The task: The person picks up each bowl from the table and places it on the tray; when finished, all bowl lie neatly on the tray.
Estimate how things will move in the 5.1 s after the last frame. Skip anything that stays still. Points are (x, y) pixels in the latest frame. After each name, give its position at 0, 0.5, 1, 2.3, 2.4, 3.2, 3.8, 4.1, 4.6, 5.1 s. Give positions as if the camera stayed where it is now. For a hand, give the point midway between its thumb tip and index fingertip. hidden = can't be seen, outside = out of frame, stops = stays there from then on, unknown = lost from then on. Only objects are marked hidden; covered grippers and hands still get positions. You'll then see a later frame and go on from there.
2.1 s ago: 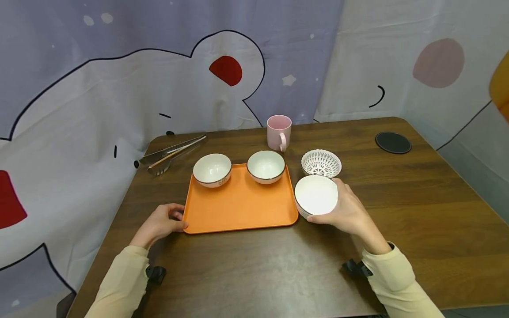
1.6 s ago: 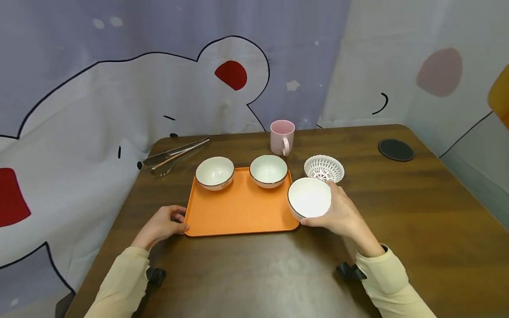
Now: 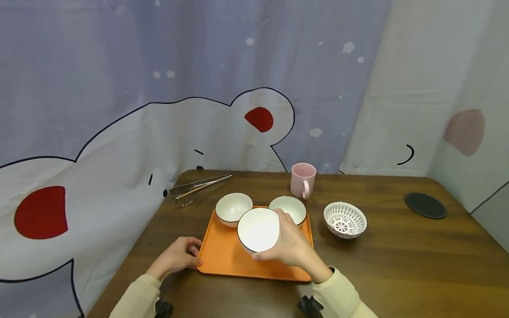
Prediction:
white bowl with dark rim: (259, 231) (240, 233) (231, 238) (225, 245) stops
right hand: (260, 233) (241, 235) (234, 238) (226, 242) (226, 244) (232, 239) (244, 232) (253, 230) (265, 227) (277, 226)

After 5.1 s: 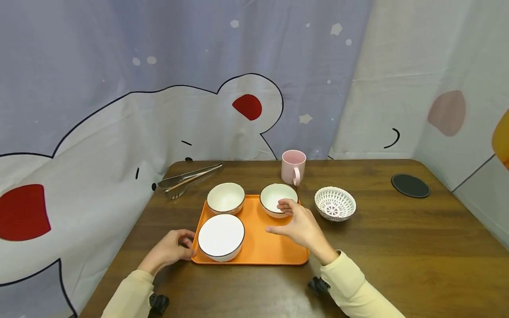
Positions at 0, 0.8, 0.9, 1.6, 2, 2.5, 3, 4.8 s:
white perforated basket bowl: (335, 204) (335, 204) (335, 204) (333, 202) (334, 202) (333, 202) (334, 200) (320, 210)
right hand: (269, 215) (300, 201) (302, 200) (330, 197) (337, 201) (332, 204) (335, 202) (319, 212)

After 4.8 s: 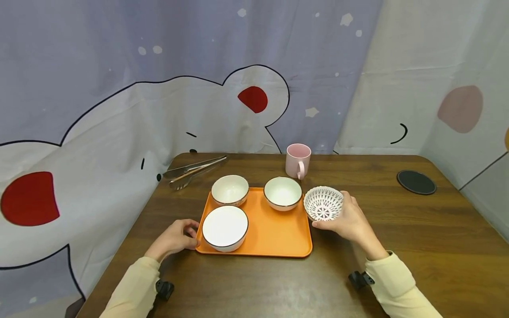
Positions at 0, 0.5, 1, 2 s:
white perforated basket bowl: (324, 205) (317, 211) (309, 216) hidden
right hand: (323, 207) (316, 213) (308, 219) unknown

